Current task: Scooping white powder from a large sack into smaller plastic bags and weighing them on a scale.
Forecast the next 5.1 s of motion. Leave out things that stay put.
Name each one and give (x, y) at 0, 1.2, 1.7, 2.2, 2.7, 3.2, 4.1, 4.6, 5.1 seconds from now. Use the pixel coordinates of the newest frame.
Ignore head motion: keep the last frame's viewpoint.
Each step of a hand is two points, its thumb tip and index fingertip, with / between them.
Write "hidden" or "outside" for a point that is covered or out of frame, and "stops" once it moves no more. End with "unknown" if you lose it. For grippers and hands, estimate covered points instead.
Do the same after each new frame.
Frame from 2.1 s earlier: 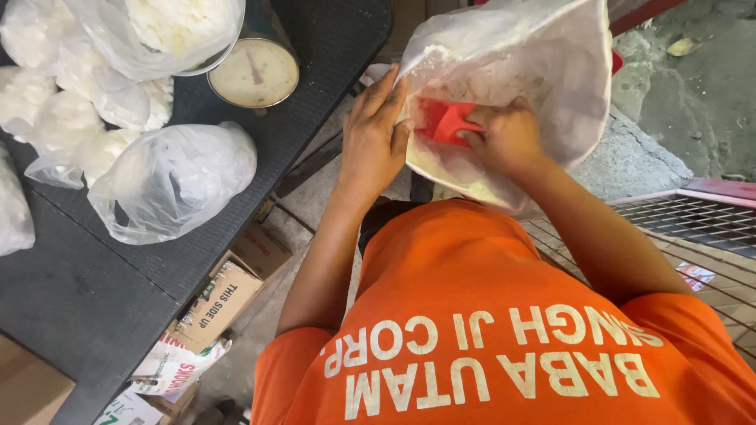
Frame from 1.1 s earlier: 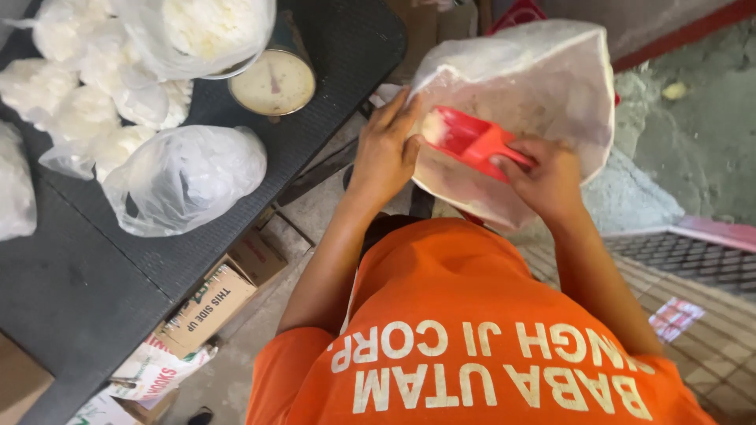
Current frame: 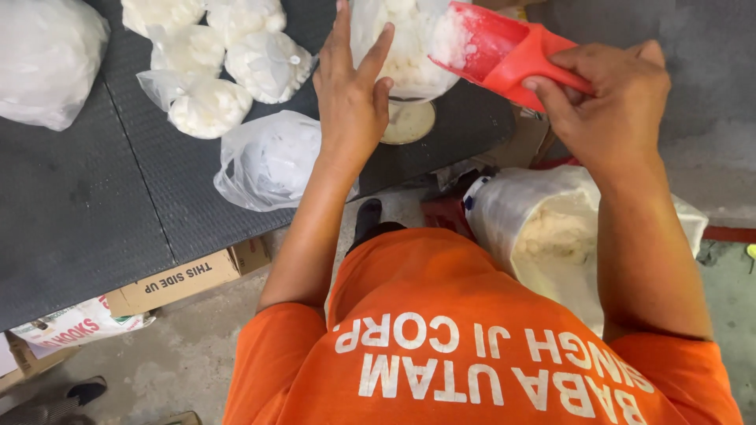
red plastic scoop: (506, 56) (488, 49) (484, 63) (508, 95) (641, 165) (644, 219) (557, 192) (547, 190) (552, 192)
left hand: (382, 83)/(388, 27) (403, 95)/(399, 43) (407, 107)/(399, 47) (414, 116)/(396, 55) (528, 199)/(553, 155) (543, 203)/(571, 162) (538, 208)/(548, 169) stops
right hand: (536, 88)/(561, 68) (501, 70)/(526, 50) (518, 85)/(529, 62) (548, 109)/(562, 92) (687, 224)/(698, 195) (689, 260)/(701, 254) (566, 206)/(577, 197) (551, 206)/(563, 198) (558, 204)/(570, 195)

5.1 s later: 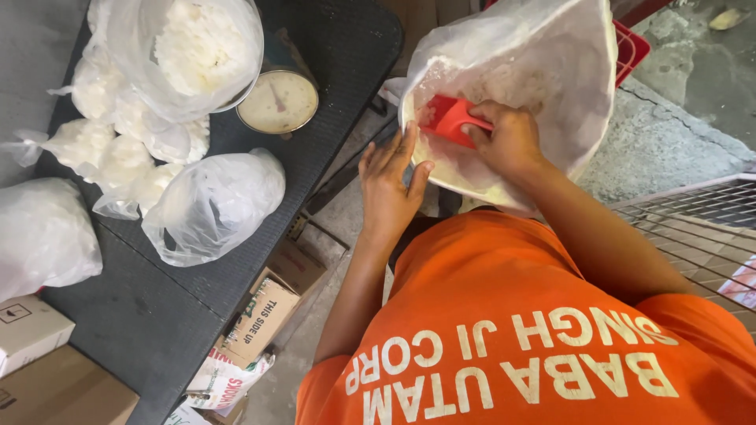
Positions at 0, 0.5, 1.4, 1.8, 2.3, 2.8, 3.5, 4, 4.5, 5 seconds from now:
red plastic scoop: (454, 120) (481, 123) (221, 30) (180, 31) (174, 35) (195, 41) (392, 39) (466, 88) (445, 92) (433, 100)
left hand: (430, 163)/(412, 124) (406, 151)/(391, 105) (206, 107)/(181, 70) (216, 104)/(221, 102) (225, 115)/(235, 109) (229, 122)/(235, 115) (346, 126)/(339, 102) (381, 133)/(372, 101) (374, 144)/(360, 101) (376, 141)/(358, 99)
right hand: (466, 129)/(472, 111) (523, 136)/(532, 114) (265, 23)/outside (212, 33)/(203, 6) (196, 28)/(200, 19) (223, 32)/(215, 4) (442, 39)/(453, 22) (500, 99)/(513, 80) (459, 100)/(464, 85) (449, 112)/(454, 94)

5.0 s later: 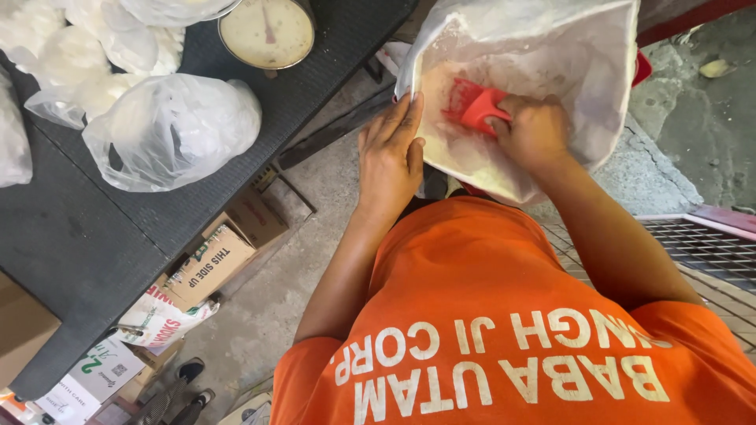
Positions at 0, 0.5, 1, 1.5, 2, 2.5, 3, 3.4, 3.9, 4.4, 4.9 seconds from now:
red plastic scoop: (476, 107) (457, 104) (456, 106) (460, 110) (506, 138) (428, 66) outside outside outside outside (388, 29)
left hand: (420, 142)/(416, 95) (422, 146)/(420, 100) (421, 146)/(421, 102) (421, 148)/(421, 103) (408, 145)/(413, 96) (276, 129)/(258, 87) (184, 81)/(142, 35) (206, 75)/(149, 32) (205, 77)/(137, 31) (207, 90)/(125, 44) (322, 101)/(278, 44)
right hand: (488, 123)/(498, 106) (469, 121)/(480, 107) (464, 124)/(477, 111) (470, 128)/(486, 120) (540, 166)/(560, 159) (483, 107)/(509, 97) (263, 17)/outside (238, 15)/outside outside (289, 10)/outside (442, 49)/(458, 41)

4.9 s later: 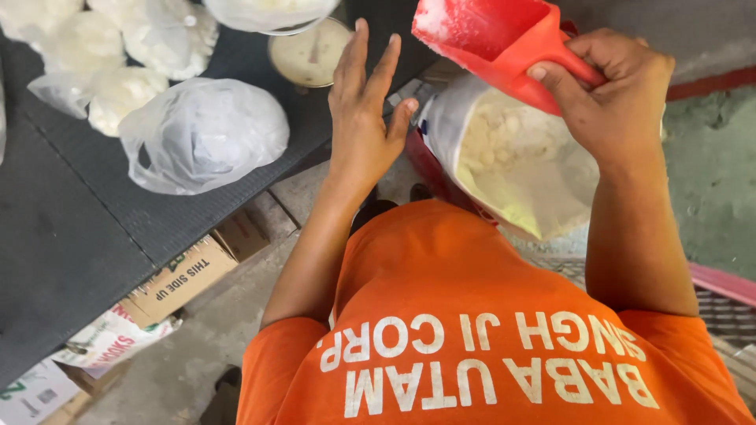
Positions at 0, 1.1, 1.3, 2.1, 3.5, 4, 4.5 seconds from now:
red plastic scoop: (499, 45) (509, 132) (507, 127) (521, 141) outside outside outside
left hand: (410, 100)/(395, 39) (450, 167)/(476, 138) (457, 165)/(477, 142) (459, 156)/(477, 130) (257, 69)/(218, 15) (269, 62)/(212, 3) (272, 64)/(207, 1)
right hand: (547, 70)/(564, 66) (528, 151)/(530, 148) (519, 145)/(525, 128) (538, 164)/(555, 149) (351, 1)/outside outside outside

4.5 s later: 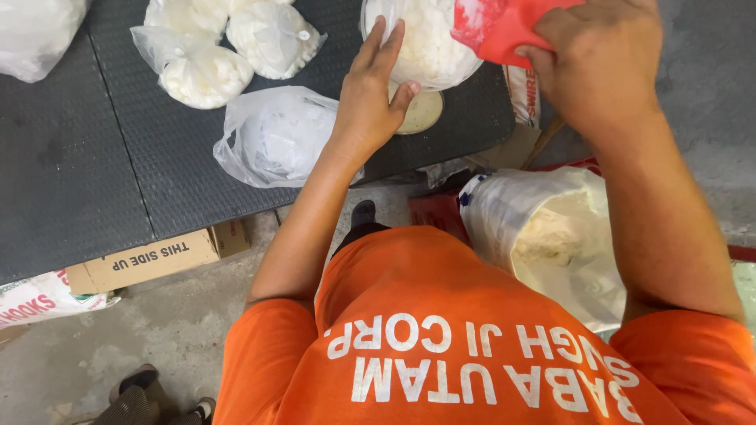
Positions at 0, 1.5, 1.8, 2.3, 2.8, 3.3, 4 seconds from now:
red plastic scoop: (502, 26) (520, 193) (518, 194) (519, 197) (566, 238) (574, 125) (469, 23)
left hand: (415, 87)/(398, 22) (503, 198)/(526, 167) (506, 195)/(530, 169) (508, 197)/(532, 175) (508, 192)/(541, 162) (441, 105)/(459, 55) (385, 83)/(385, 26)
right hand: (541, 71)/(553, 60) (526, 213)/(537, 204) (522, 212)/(533, 205) (519, 214)/(529, 209) (584, 267)/(601, 262) (610, 166)/(626, 158) (479, 37)/(497, 22)

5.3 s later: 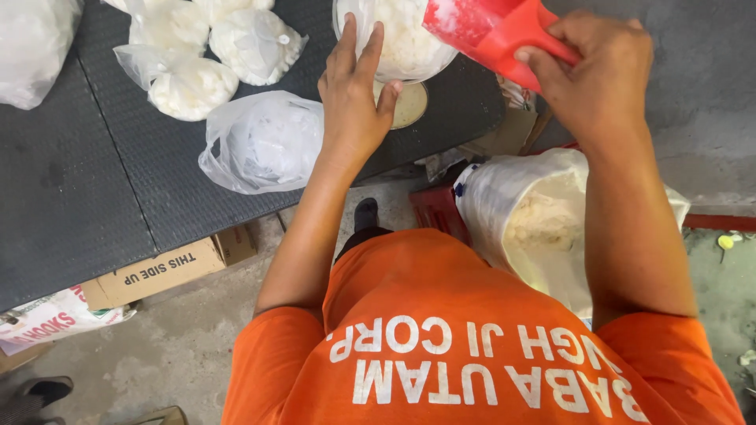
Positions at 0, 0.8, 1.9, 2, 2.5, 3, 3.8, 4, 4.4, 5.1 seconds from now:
red plastic scoop: (493, 33) (638, 191) (528, 189) (525, 187) (526, 194) (566, 215) outside outside outside outside
left hand: (397, 87)/(378, 27) (497, 177)/(526, 151) (503, 205)/(522, 165) (503, 205)/(523, 167) (502, 208)/(523, 167) (486, 180)/(515, 137) (331, 61)/outside (340, 58)/(315, 1) (346, 57)/(321, 5) (353, 56)/outside
right hand: (529, 62)/(551, 46) (676, 220)/(689, 220) (531, 207)/(543, 201) (529, 204)/(540, 199) (532, 210)/(543, 204) (593, 247)/(601, 247) (483, 17)/outside (434, 4)/outside outside outside

